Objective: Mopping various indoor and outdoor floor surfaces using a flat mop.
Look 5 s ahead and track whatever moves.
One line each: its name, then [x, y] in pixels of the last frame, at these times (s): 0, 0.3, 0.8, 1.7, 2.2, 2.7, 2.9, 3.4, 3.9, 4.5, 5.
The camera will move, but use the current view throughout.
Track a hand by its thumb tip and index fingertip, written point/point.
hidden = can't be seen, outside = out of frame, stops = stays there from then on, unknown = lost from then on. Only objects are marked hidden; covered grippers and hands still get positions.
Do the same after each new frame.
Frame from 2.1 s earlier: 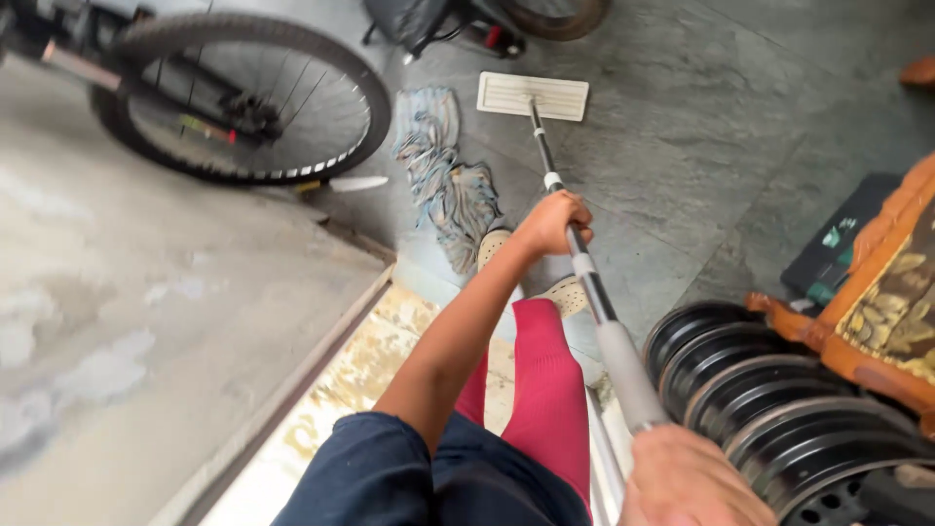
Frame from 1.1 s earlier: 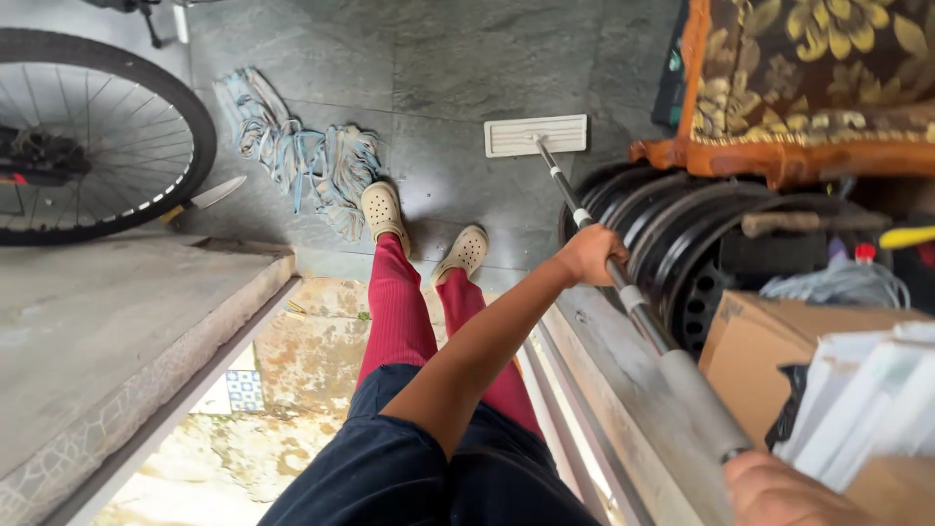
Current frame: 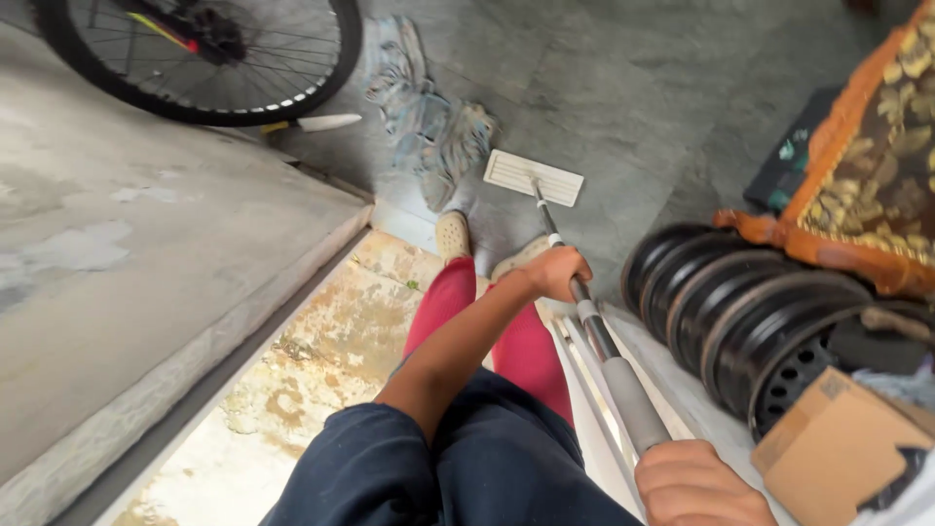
flat mop with metal handle: [583, 300] [509, 253] [518, 245] [570, 275] [555, 341] [500, 281] [475, 300] [470, 256] [400, 262] [514, 349] [585, 363]
blue-grey striped rag: [427, 120] [323, 122] [321, 164] [359, 289] [345, 336] [260, 317] [386, 77] stops
left hand: [574, 293]/[569, 283] [513, 238]/[510, 228] [533, 219]/[527, 214] [572, 227]/[571, 220] [559, 283]/[552, 280] [518, 218]/[513, 215] [491, 252]/[490, 243] [470, 233]/[466, 228] [426, 220]/[420, 223] [520, 286]/[510, 295] [556, 285]/[547, 296]
right hand: outside/[678, 525] [538, 477]/[568, 469] [550, 451]/[570, 444] [667, 510]/[683, 498] outside outside [559, 504]/[593, 502] [609, 371]/[615, 388] [448, 431]/[471, 414] outside outside

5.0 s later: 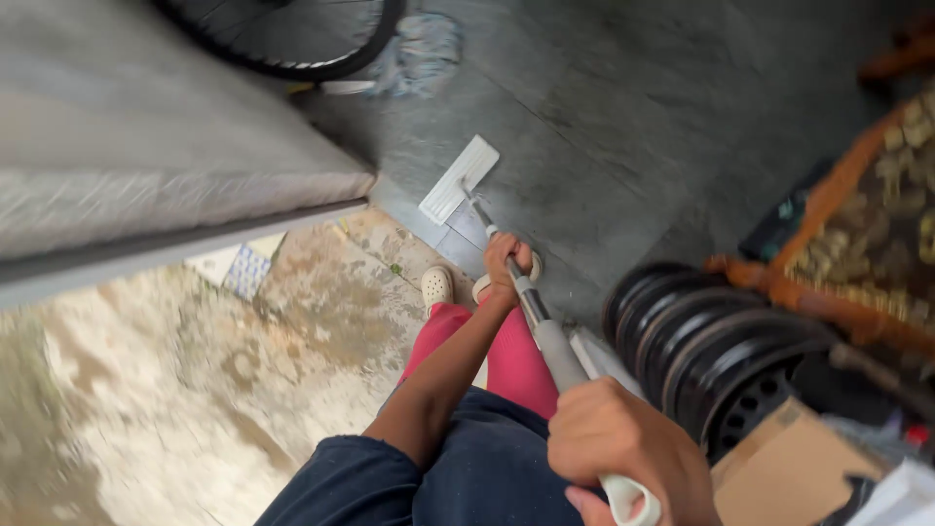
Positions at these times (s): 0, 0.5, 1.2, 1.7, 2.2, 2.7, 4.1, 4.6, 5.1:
flat mop with metal handle: [523, 288] [596, 403] [344, 411] [452, 453] [461, 497] outside [389, 452] [277, 473] outside
left hand: [523, 244]/[512, 253] [605, 375]/[596, 368] [392, 353]/[380, 354] [489, 389]/[478, 387] [494, 439]/[487, 433] [430, 473]/[429, 464] [438, 396]/[429, 387] [356, 392]/[355, 386] [210, 447]/[200, 446]
right hand: [577, 499]/[590, 472] outside outside outside outside outside outside outside outside

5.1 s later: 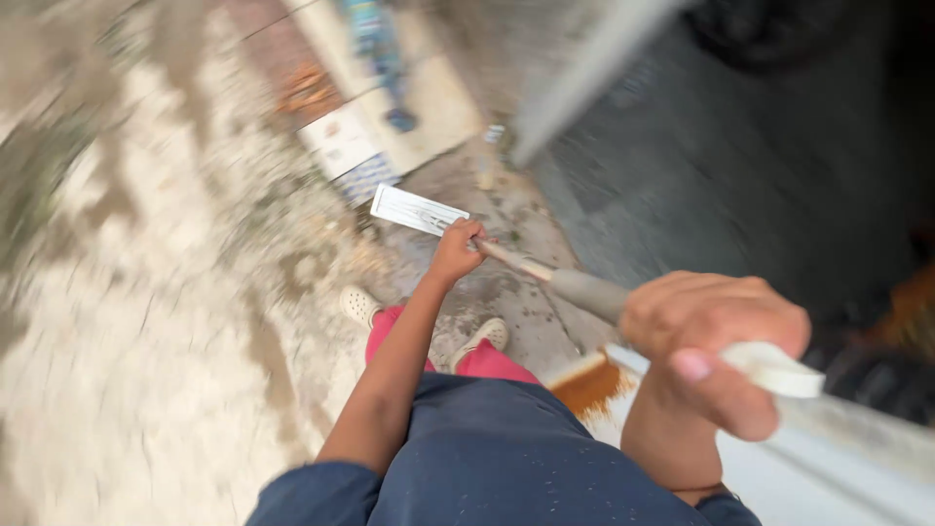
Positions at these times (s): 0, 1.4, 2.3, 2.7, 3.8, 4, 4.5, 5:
flat mop with metal handle: [504, 256] [494, 303] [371, 353] [332, 264] outside outside outside outside
rusty white metal door: [804, 475] [804, 475] outside [619, 467] [640, 205] stops
left hand: [491, 243]/[477, 240] [403, 283]/[398, 278] [309, 343]/[309, 334] [284, 286]/[278, 285] outside outside outside outside
right hand: [692, 363]/[697, 370] [402, 412]/[409, 402] outside [343, 455]/[397, 449] outside outside outside outside

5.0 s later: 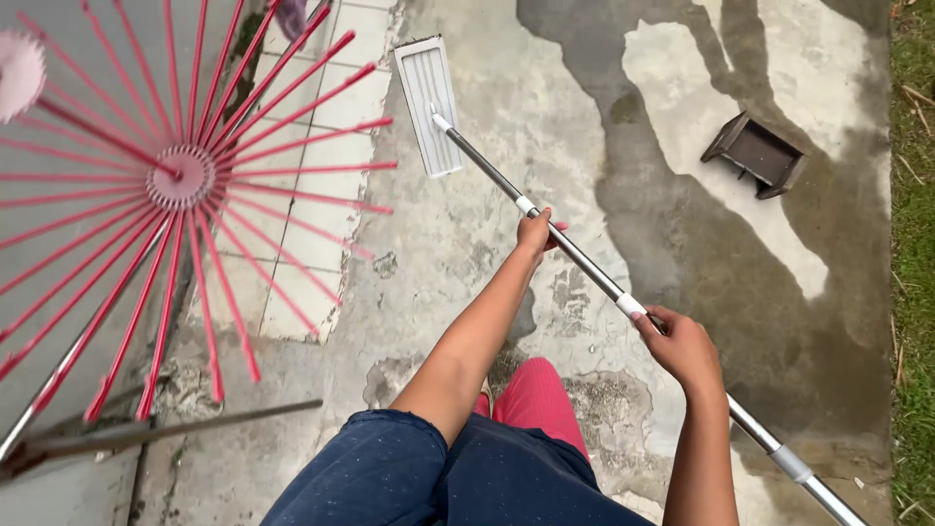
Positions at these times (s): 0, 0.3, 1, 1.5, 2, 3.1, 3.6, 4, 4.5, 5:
flat mop with metal handle: [581, 260] [634, 109] outside outside outside outside outside outside outside outside
left hand: [550, 207]/[555, 220] [636, 109]/[644, 126] outside outside outside outside outside outside outside outside
right hand: [634, 314]/[643, 313] [655, 88]/[658, 95] outside outside outside outside outside outside outside outside

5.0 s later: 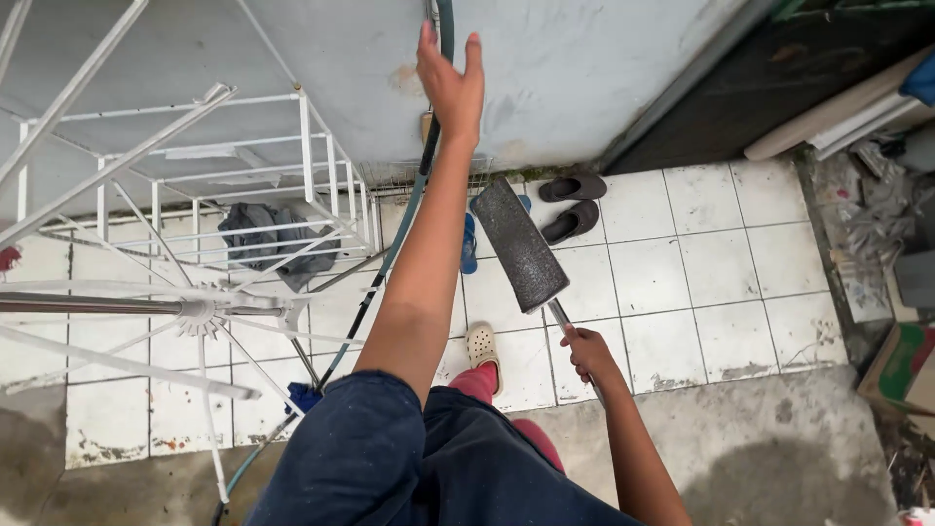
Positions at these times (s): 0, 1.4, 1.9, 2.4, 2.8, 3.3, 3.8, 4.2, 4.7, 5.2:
flat mop with metal handle: [560, 314] [564, 147] [579, 124] [570, 128] [566, 124] [537, 137] [511, 152] [510, 160] [513, 187] [526, 188]
blue garden hose: [397, 241] [273, 427] stops
right hand: [566, 325]/[563, 347] [574, 143]/[587, 160] [588, 120]/[598, 140] [582, 123]/[592, 142] [579, 116]/[586, 138] [547, 132]/[560, 153] [512, 144]/[528, 163] [510, 155]/[528, 172] [526, 186]/[541, 208] [542, 189]/[556, 212]

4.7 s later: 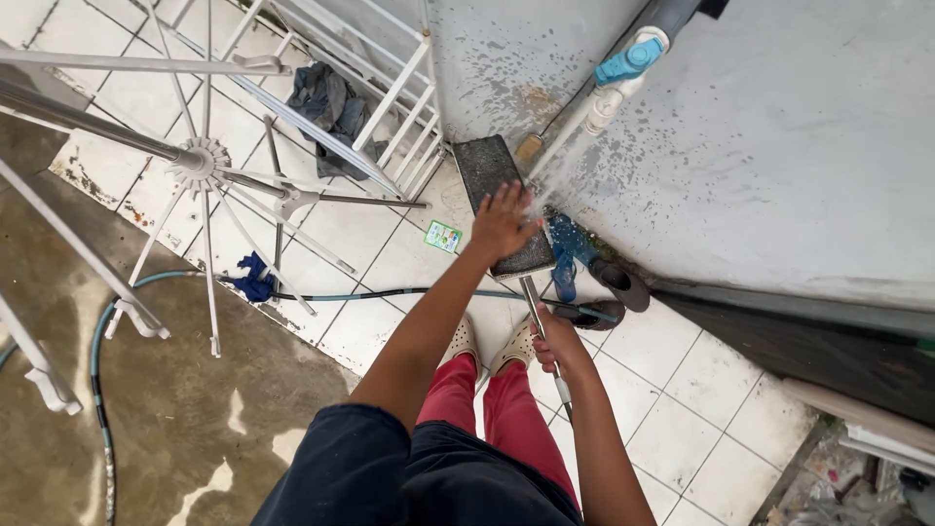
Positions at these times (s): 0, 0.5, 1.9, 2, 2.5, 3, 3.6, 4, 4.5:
flat mop with metal handle: [529, 292] [539, 303] [562, 319] [560, 314] [559, 324] [572, 330] [569, 310] [578, 327] [545, 268]
left hand: [541, 221]/[528, 186] [543, 207]/[532, 173] [534, 196]/[519, 153] [529, 179]/[508, 158] [533, 171]/[501, 141] [530, 172]/[498, 152] [557, 217]/[523, 189] [528, 175]/[495, 152] [562, 199]/[523, 161]
right hand: [540, 302]/[536, 332] [550, 318]/[544, 348] [575, 336]/[572, 369] [575, 337]/[572, 371] [572, 338]/[571, 374] [587, 347]/[585, 381] [581, 322]/[578, 354] [591, 341]/[591, 375] [554, 275]/[554, 306]

